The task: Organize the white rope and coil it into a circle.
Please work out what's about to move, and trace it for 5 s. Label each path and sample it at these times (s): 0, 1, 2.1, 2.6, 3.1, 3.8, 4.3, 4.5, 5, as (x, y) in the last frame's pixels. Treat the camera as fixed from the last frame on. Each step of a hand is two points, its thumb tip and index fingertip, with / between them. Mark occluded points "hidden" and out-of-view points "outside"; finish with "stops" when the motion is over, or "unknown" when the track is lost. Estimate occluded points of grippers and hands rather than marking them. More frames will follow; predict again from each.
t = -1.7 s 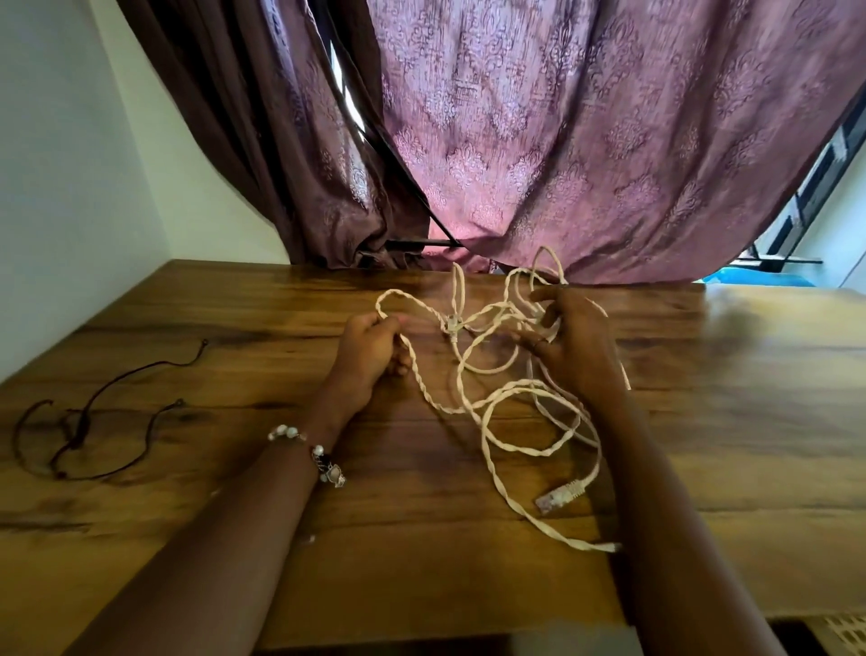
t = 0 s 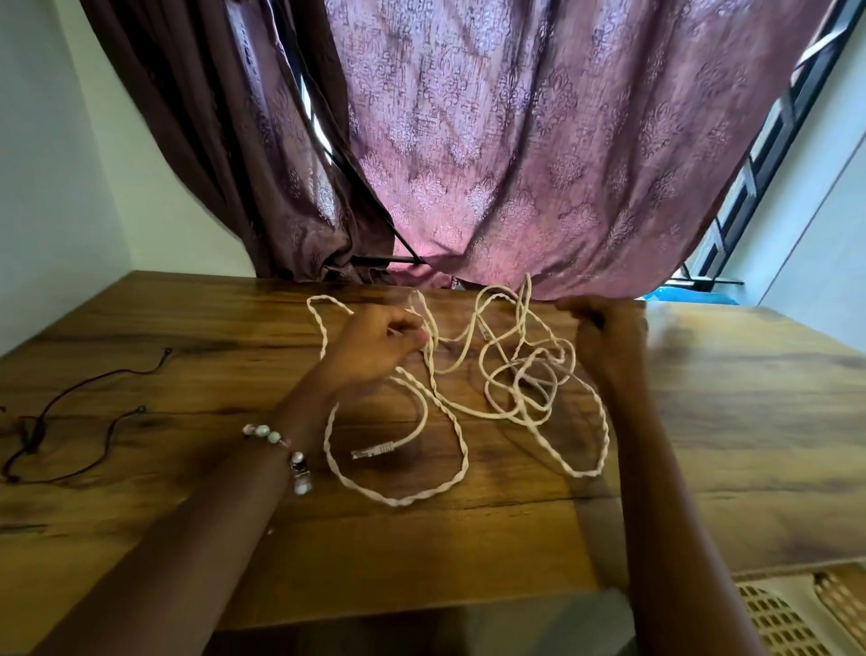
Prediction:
smooth white cable: (507, 345) (528, 289) (458, 256) (446, 340) (453, 338) (386, 206) (278, 263) (300, 284) (330, 319)
twisted white cable: (440, 426) (480, 455) (440, 429) (495, 455) (522, 444) (445, 436) (420, 425) (492, 370) (532, 403)
left hand: (429, 336)/(430, 328) (475, 352)/(462, 341) (369, 155)/(372, 169) (519, 338)/(502, 304) (474, 313)/(469, 332) (303, 92)/(310, 92) (190, 193)/(195, 182) (189, 242)/(199, 214) (232, 271)/(241, 244)
right hand: (581, 320)/(560, 304) (618, 152)/(613, 148) (554, 356)/(540, 343) (534, 307)/(530, 279) (571, 333)/(557, 314) (400, 372)/(410, 362) (434, 372)/(438, 393) (502, 338)/(508, 346) (441, 308)/(430, 297)

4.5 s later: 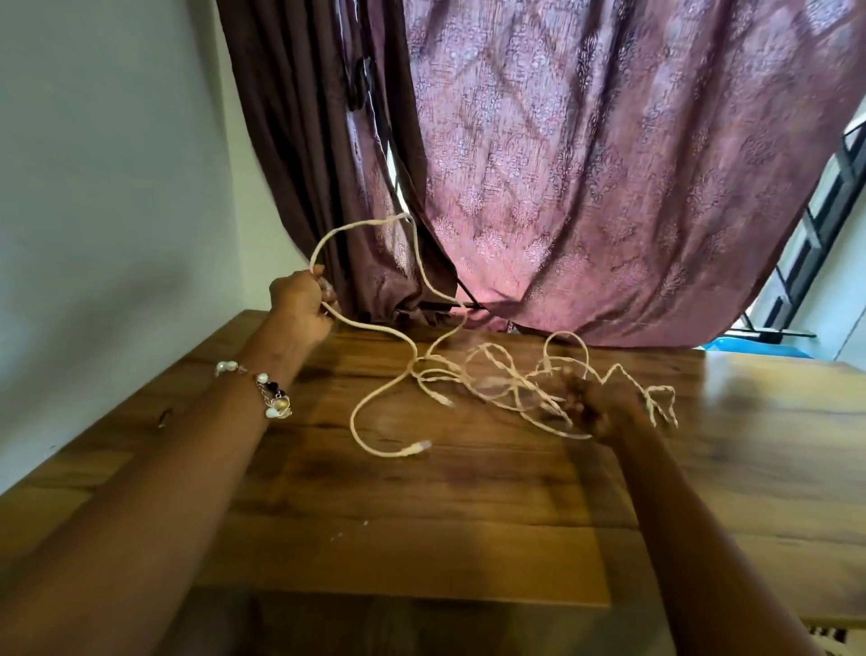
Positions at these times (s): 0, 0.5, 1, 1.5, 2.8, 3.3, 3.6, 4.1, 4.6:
smooth white cable: (392, 325) (412, 354) (408, 356) (414, 327) (440, 382) (440, 367) (468, 349) (456, 353) (444, 353)
twisted white cable: (562, 392) (632, 424) stops
left hand: (314, 290)/(326, 270) (339, 312)/(347, 292) (357, 334)/(366, 318) (358, 324)/(360, 312) (405, 445)/(392, 416) (382, 293)/(402, 313) (392, 306)/(401, 288) (419, 331)/(431, 343) (401, 325)/(409, 344)
right hand: (560, 377)/(566, 385) (506, 348)/(496, 338) (480, 381)/(480, 377) (502, 305)/(492, 310) (497, 388)/(508, 391) (452, 377)/(421, 320) (468, 355)/(442, 348) (454, 350)/(458, 336) (475, 339)/(486, 330)

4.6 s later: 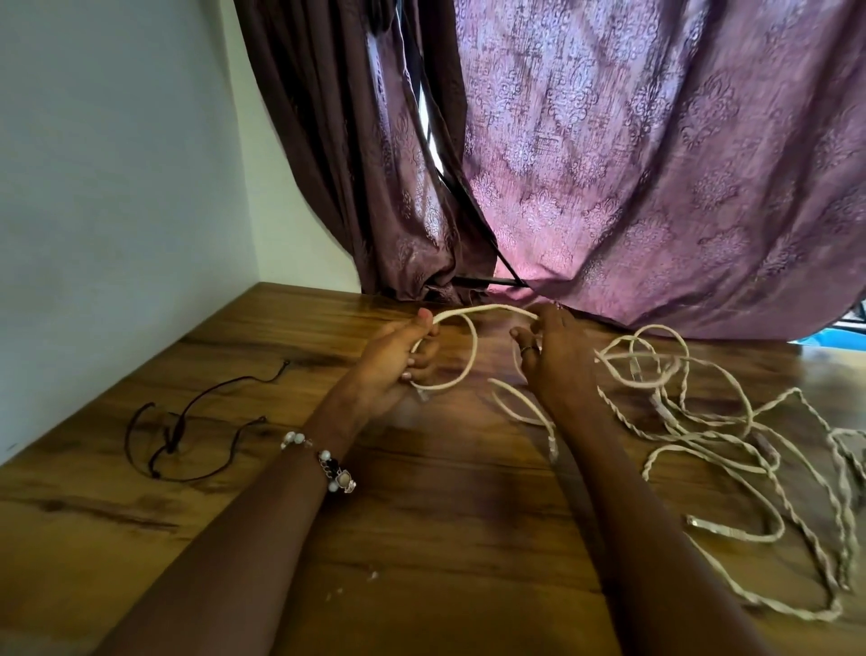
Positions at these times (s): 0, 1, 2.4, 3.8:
smooth white cable: (480, 345) (413, 354) (432, 352) (418, 386)
left hand: (427, 309)/(437, 334) (371, 283)/(417, 313) (380, 286)/(380, 310) (415, 298)/(435, 319)
right hand: (520, 328)/(535, 317) (451, 386)/(421, 375) (491, 348)/(485, 350) (449, 362)/(442, 371)

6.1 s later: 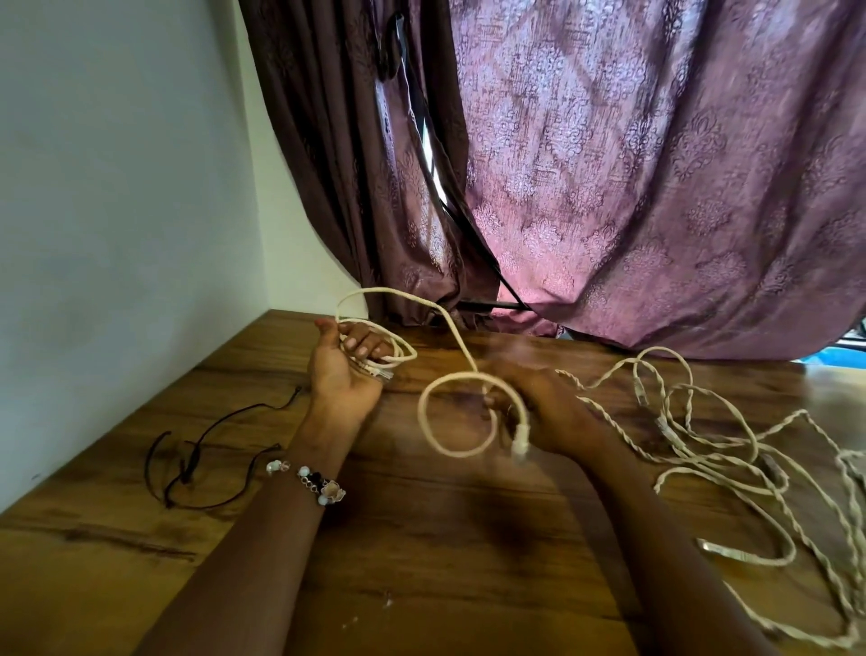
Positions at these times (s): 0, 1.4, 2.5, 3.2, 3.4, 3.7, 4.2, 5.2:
smooth white cable: (413, 358) (476, 430) (464, 417) (430, 380) (401, 369) (402, 362) (439, 362) (463, 439)
left hand: (328, 310)/(347, 335) (463, 352)/(480, 390) (458, 351)/(461, 387) (395, 332)/(391, 358) (358, 336)/(351, 354) (362, 328)/(373, 351) (408, 328)/(424, 354) (476, 377)/(471, 409)
right hand: (489, 391)/(473, 382) (479, 359)/(492, 342) (477, 375)/(464, 372) (488, 410)/(467, 371) (487, 404)/(469, 403) (440, 418)/(440, 403) (436, 399)/(456, 391) (477, 384)/(465, 361)

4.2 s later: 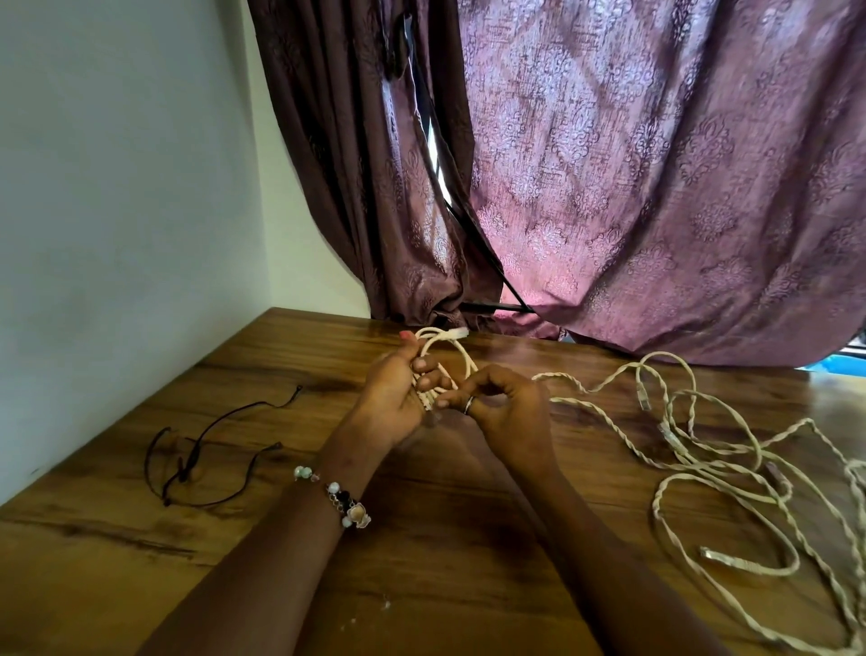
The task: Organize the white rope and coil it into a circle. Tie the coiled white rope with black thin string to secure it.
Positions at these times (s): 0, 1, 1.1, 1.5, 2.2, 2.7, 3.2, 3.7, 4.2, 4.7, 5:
smooth white cable: (441, 363) (464, 441) (458, 441) (478, 409) (459, 403) (472, 412) (458, 424) (417, 442) (394, 445) stops
thin black string: (146, 464) (146, 464) (146, 464) (146, 464) (146, 464) (146, 464) (146, 464) (146, 469) (145, 474) (177, 430) (167, 484)
left hand: (410, 328)/(426, 355) (478, 378)/(473, 411) (470, 370)/(467, 413) (475, 355)/(487, 374) (442, 352)/(439, 368) (460, 357)/(456, 373) (444, 371)/(445, 387) (267, 389)/(268, 385) (174, 435)/(129, 453) (176, 427)/(191, 435) (183, 480)/(168, 469)
right hand: (438, 400)/(457, 393) (479, 386)/(467, 362) (477, 387)/(459, 373) (509, 365)/(494, 364) (483, 372)/(464, 356) (484, 361)/(473, 376) (466, 367)/(460, 383) (431, 380)/(426, 401) (407, 388)/(404, 400) (414, 391)/(414, 408) (410, 389)/(407, 407)

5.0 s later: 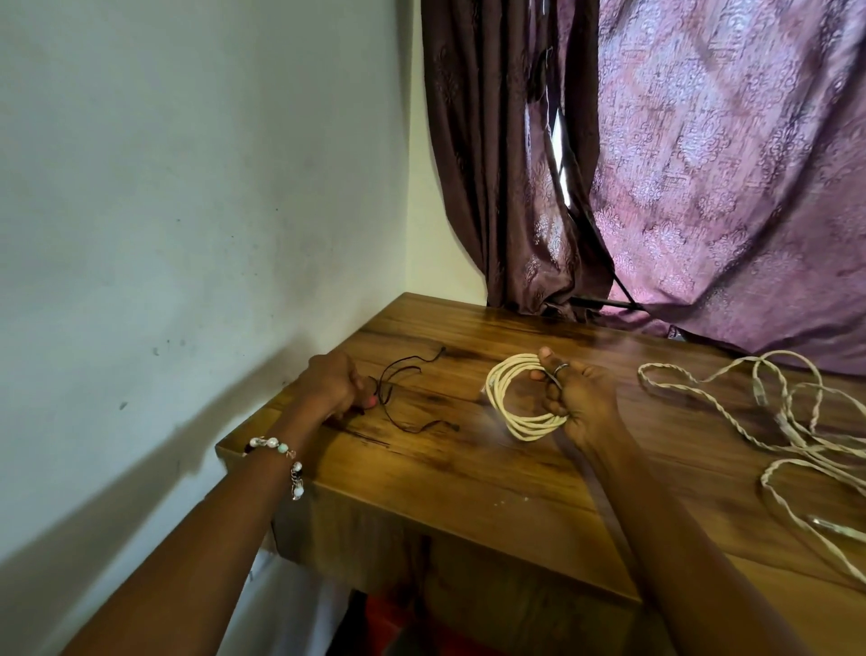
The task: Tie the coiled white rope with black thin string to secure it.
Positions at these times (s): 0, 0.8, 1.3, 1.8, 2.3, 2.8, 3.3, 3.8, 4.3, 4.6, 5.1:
smooth white cable: (525, 396) (561, 385) (589, 388) (586, 388) (586, 388) (585, 388) (593, 382) (590, 372) (583, 367) (576, 368) (576, 371)
thin black string: (363, 402) (503, 332) (567, 338) (563, 339) (574, 340) (572, 340) (587, 352) (593, 365) (581, 365) (587, 360) (589, 360)
left hand: (371, 402)/(362, 392) (508, 328)/(502, 329) (565, 344)/(566, 348) (563, 346)/(562, 343) (569, 353)/(569, 343) (566, 351)/(567, 341) (579, 364)/(580, 360) (577, 385)/(577, 387) (576, 374)/(577, 381) (574, 364)/(580, 367) (579, 361)/(577, 353)
right hand: (540, 354)/(537, 367) (574, 340)/(571, 351) (599, 347)/(595, 359) (599, 348)/(593, 358) (597, 348)/(592, 356) (597, 348)/(589, 354) (601, 340)/(595, 352) (613, 333)/(604, 344) (603, 330)/(598, 330) (596, 330)/(580, 346) (592, 335)/(588, 355)

